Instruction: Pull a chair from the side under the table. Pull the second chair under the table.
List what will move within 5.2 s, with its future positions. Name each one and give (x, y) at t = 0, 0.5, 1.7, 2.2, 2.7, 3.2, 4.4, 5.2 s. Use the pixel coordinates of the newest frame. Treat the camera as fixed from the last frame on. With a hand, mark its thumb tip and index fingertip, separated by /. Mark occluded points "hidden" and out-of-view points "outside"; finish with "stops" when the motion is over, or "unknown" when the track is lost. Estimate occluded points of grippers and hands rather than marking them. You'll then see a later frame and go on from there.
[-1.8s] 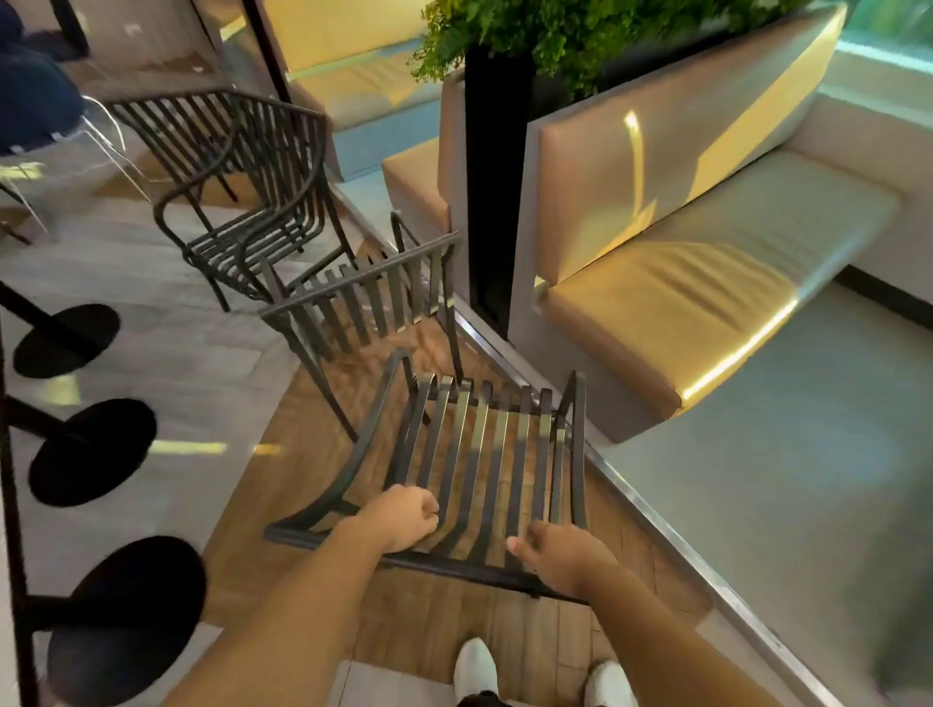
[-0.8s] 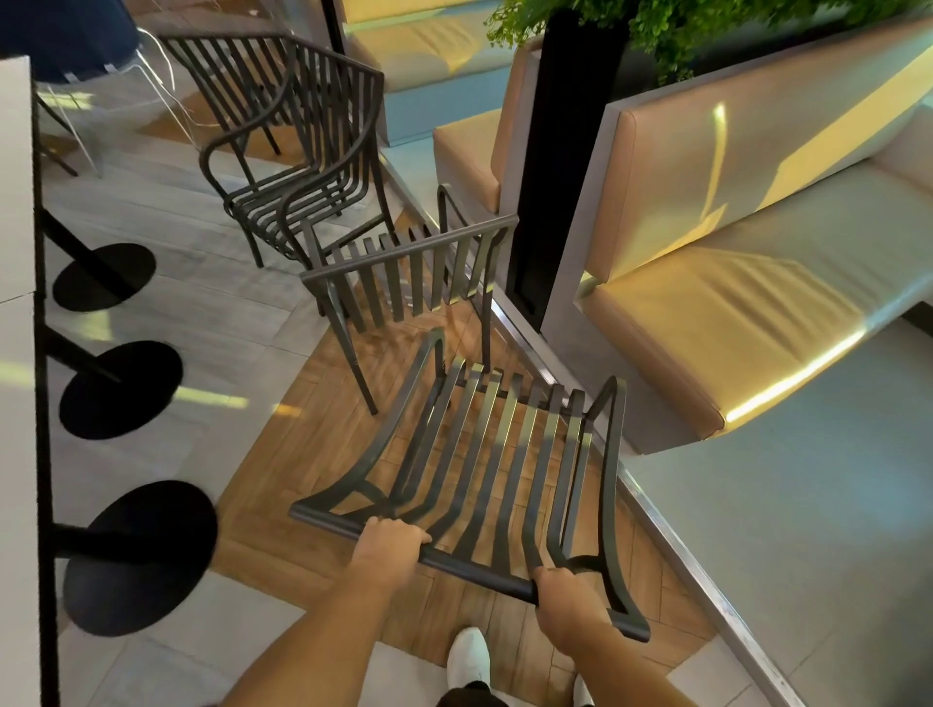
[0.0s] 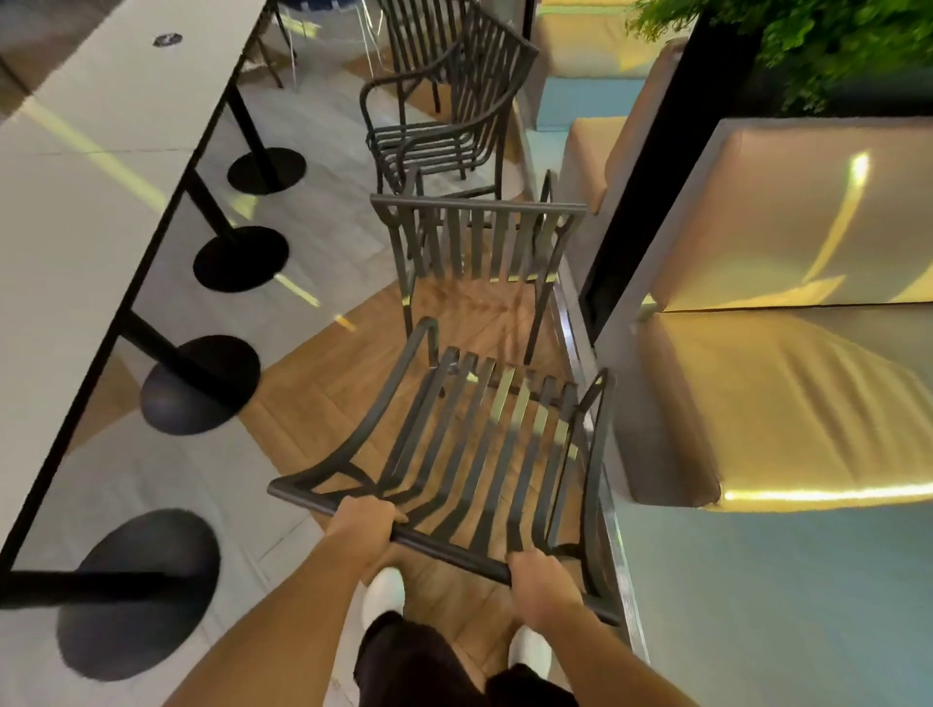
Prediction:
dark slatted armchair: (474, 459) (442, 459) (417, 518) (355, 575) (263, 596) (199, 614) (215, 545) (215, 545)
left hand: (389, 527)/(402, 520) (402, 561)/(404, 556) (494, 624)/(481, 607) (437, 672)/(427, 656) (331, 685)/(327, 664) (262, 692)/(257, 676) (289, 379)/(296, 393) (447, 190)/(447, 193)
right hand: (524, 580)/(511, 575) (540, 529)/(529, 531) (528, 460)/(527, 479) (456, 479)/(452, 502) (349, 492)/(345, 515) (285, 501)/(280, 524) (348, 312)/(356, 319) (525, 189)/(522, 185)

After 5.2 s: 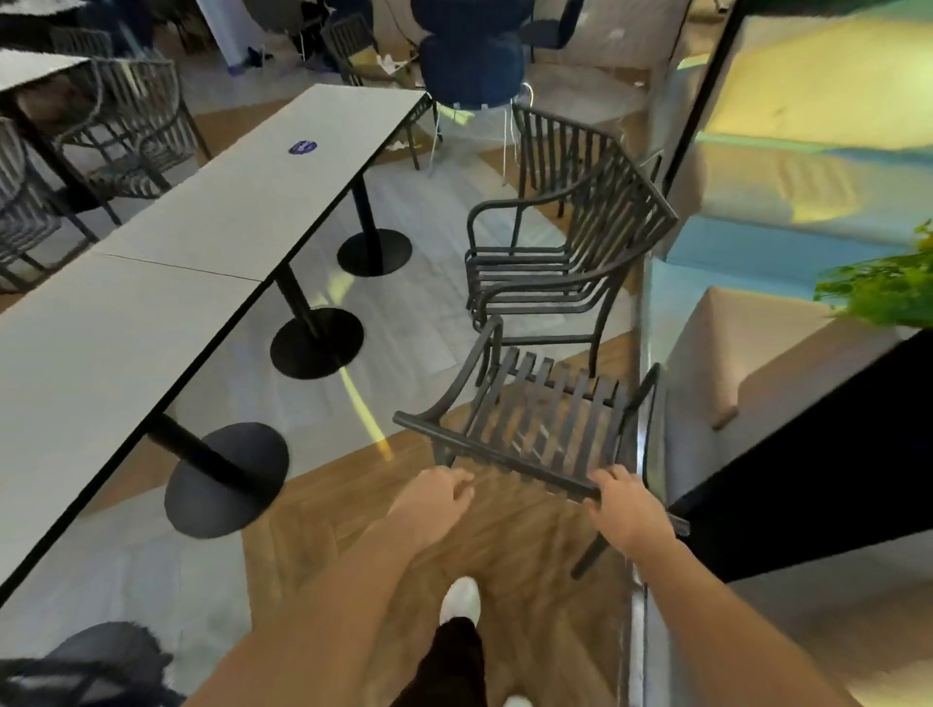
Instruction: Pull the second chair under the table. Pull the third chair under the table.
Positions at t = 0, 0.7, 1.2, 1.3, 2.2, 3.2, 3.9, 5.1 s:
dark slatted armchair: (542, 430) (538, 429) (534, 433) (527, 436) (428, 505) (304, 482) (278, 453) (405, 272)
left hand: (468, 486)/(473, 475) (470, 454)/(472, 446) (459, 455)/(462, 459) (461, 472)/(462, 477) (428, 635)/(427, 630) (329, 567)/(330, 558) (307, 510)/(306, 505) (464, 293)/(463, 308)
right hand: (589, 496)/(589, 476) (592, 498)/(589, 494) (601, 501)/(596, 504) (606, 507)/(603, 511) (546, 509)/(535, 514) (383, 410)/(372, 427) (359, 383)/(346, 398) (540, 271)/(543, 280)

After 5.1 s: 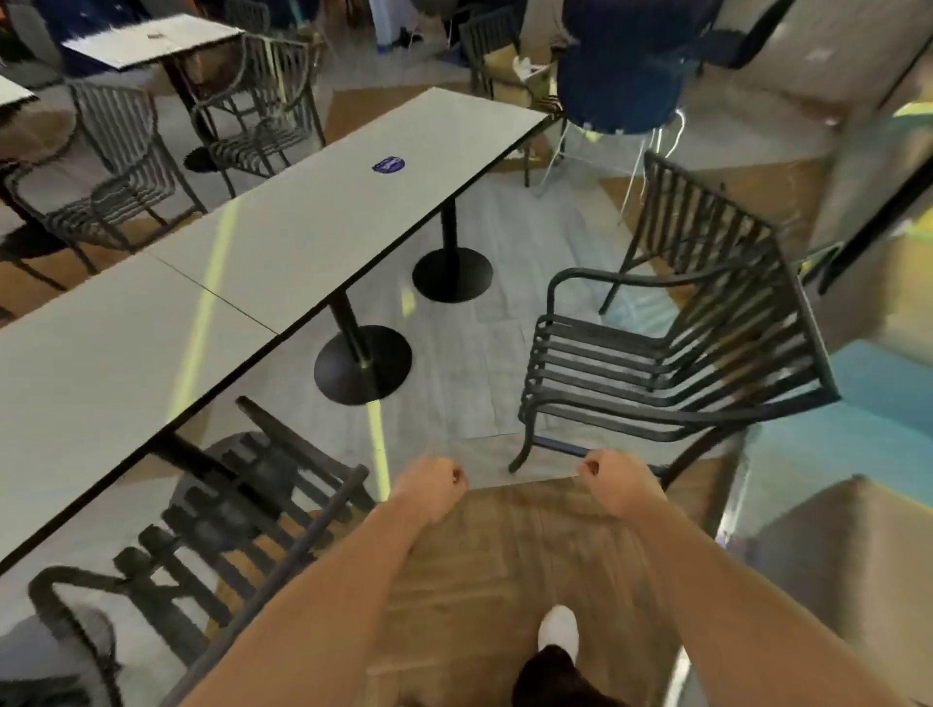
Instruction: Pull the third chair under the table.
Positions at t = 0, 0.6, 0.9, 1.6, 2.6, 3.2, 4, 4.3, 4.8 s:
dark slatted armchair: (663, 364) (663, 364) (663, 364) (672, 353) (654, 376) (583, 394) (576, 389) (575, 397) (548, 395)
left hand: (469, 472)/(464, 488) (653, 404)/(644, 418) (669, 359)/(662, 371) (689, 333)/(685, 341) (681, 371)/(679, 380) (647, 385)/(648, 399) (676, 414)/(662, 417) (665, 423)/(649, 412) (642, 415)/(631, 404)
right hand: (591, 464)/(592, 477) (772, 405)/(765, 416) (806, 356)/(797, 368) (826, 308)/(827, 314) (778, 328)/(783, 330) (685, 394)/(692, 403) (704, 392)/(688, 375) (709, 371)/(686, 370) (669, 351)/(658, 358)

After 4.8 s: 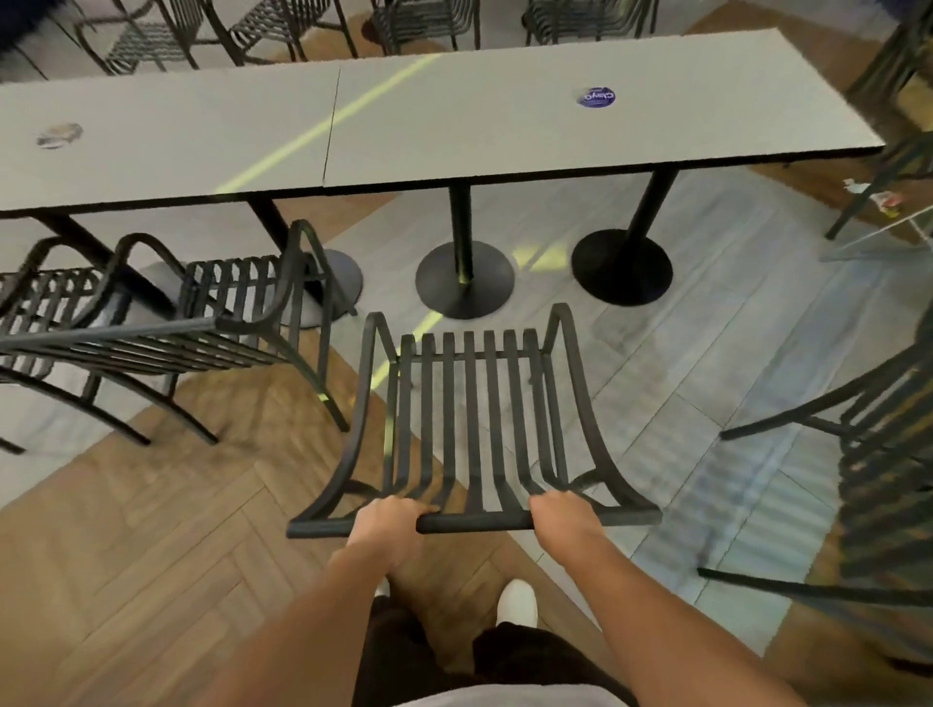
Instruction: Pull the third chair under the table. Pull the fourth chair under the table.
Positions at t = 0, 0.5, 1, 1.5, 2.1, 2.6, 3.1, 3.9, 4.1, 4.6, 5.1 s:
dark slatted armchair: (474, 430) (458, 411) (448, 357) (444, 322) (443, 310) (453, 304) stops
dark slatted armchair: (882, 481) (882, 481) (882, 481) (882, 481) (882, 481) (882, 481) (882, 481) outside outside outside outside
left hand: (416, 521)/(439, 505) (389, 491)/(417, 470) (391, 390)/(411, 379) (388, 341)/(407, 330) (401, 329)/(410, 326) (499, 277)/(505, 284) (665, 312)/(659, 323) outside outside outside outside
right hand: (548, 512)/(540, 506) (522, 484)/(514, 477) (501, 394)/(500, 391) (491, 341)/(490, 341) (465, 320)/(480, 319) (565, 281)/(568, 298) (775, 389)/(784, 411) outside outside outside outside

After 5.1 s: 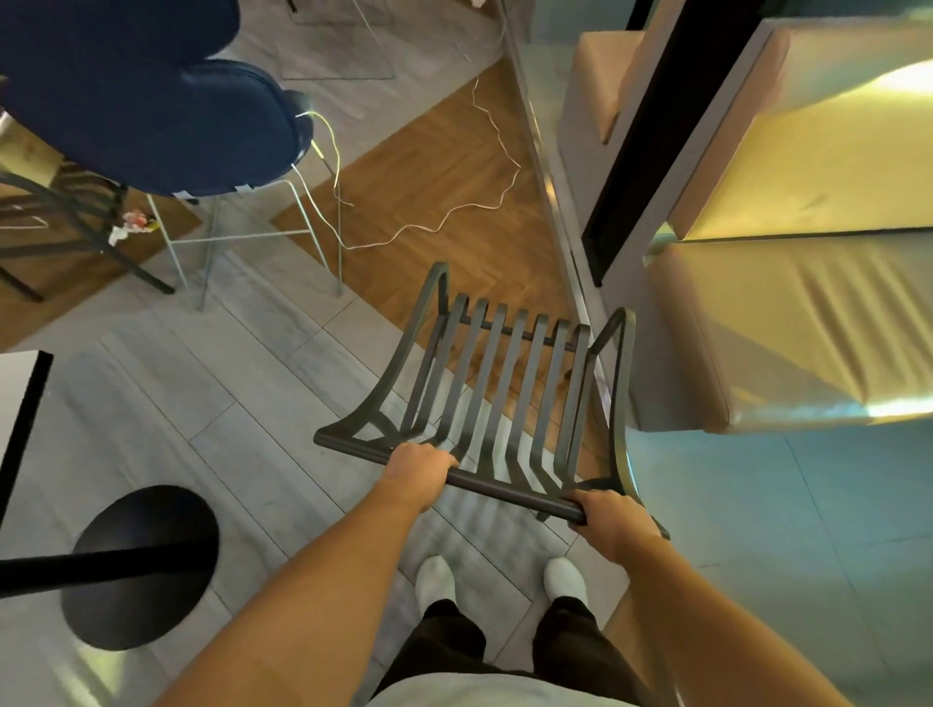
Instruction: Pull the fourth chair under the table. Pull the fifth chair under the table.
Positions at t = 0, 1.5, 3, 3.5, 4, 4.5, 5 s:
dark slatted armchair: (496, 401) (415, 575) (231, 627) (214, 610) (202, 637) stops
left hand: (434, 468)/(451, 458) outside/(483, 692) outside/(288, 699) outside/(263, 683) (226, 566)/(232, 594) (176, 429)/(180, 436) outside
right hand: (566, 516)/(560, 506) (560, 537)/(533, 554) (314, 519)/(290, 544) (293, 517)/(265, 535) (234, 475)/(227, 468) (183, 318)/(178, 318) (23, 273)/(25, 275)

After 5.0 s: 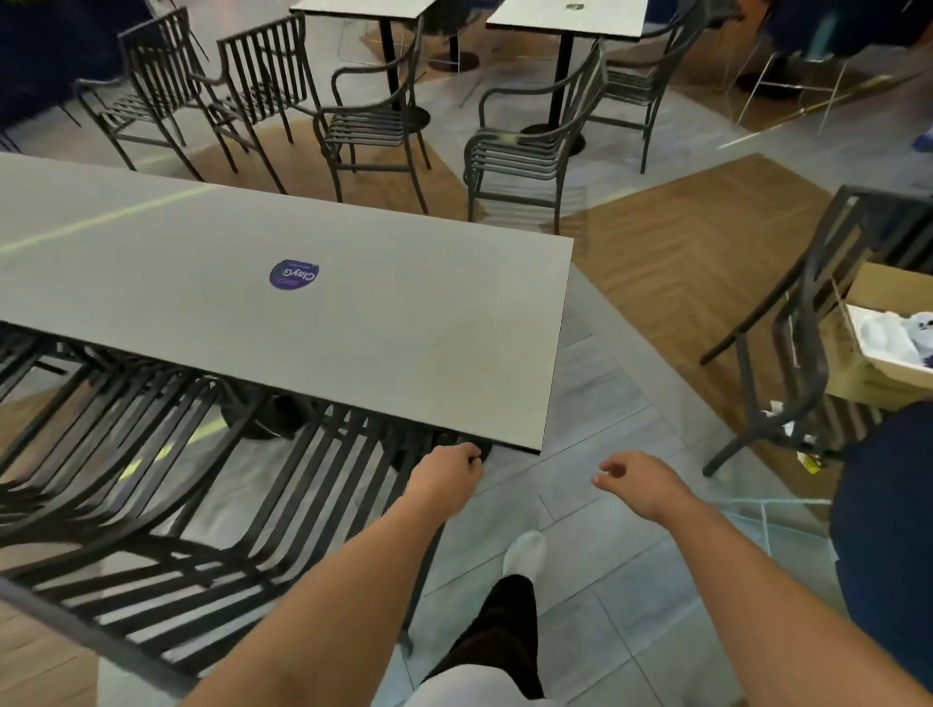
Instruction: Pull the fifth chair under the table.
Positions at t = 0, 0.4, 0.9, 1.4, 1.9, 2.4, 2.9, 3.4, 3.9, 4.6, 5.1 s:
dark slatted armchair: (532, 146) (532, 146) (532, 146) (532, 146) (532, 146) (532, 146) (532, 146) (532, 146) (534, 150) (531, 163) (514, 173)
left hand: (475, 456)/(478, 453) (553, 336)/(553, 341) (623, 245)/(617, 253) (615, 186)/(609, 193) (604, 108)/(600, 116) (618, 78)/(615, 87) (606, 59)/(606, 67) (595, 53)/(594, 62) (612, 59)/(605, 69) (606, 82)/(595, 83) (595, 81)/(585, 85)
right hand: (594, 480)/(604, 470) (647, 337)/(653, 340) (712, 253)/(713, 259) (685, 176)/(686, 183) (669, 96)/(669, 102) (670, 64)/(670, 70) (644, 42)/(643, 48) (619, 34)/(615, 37) (613, 52)/(598, 56) (604, 59)/(601, 67) (576, 58)/(569, 70)

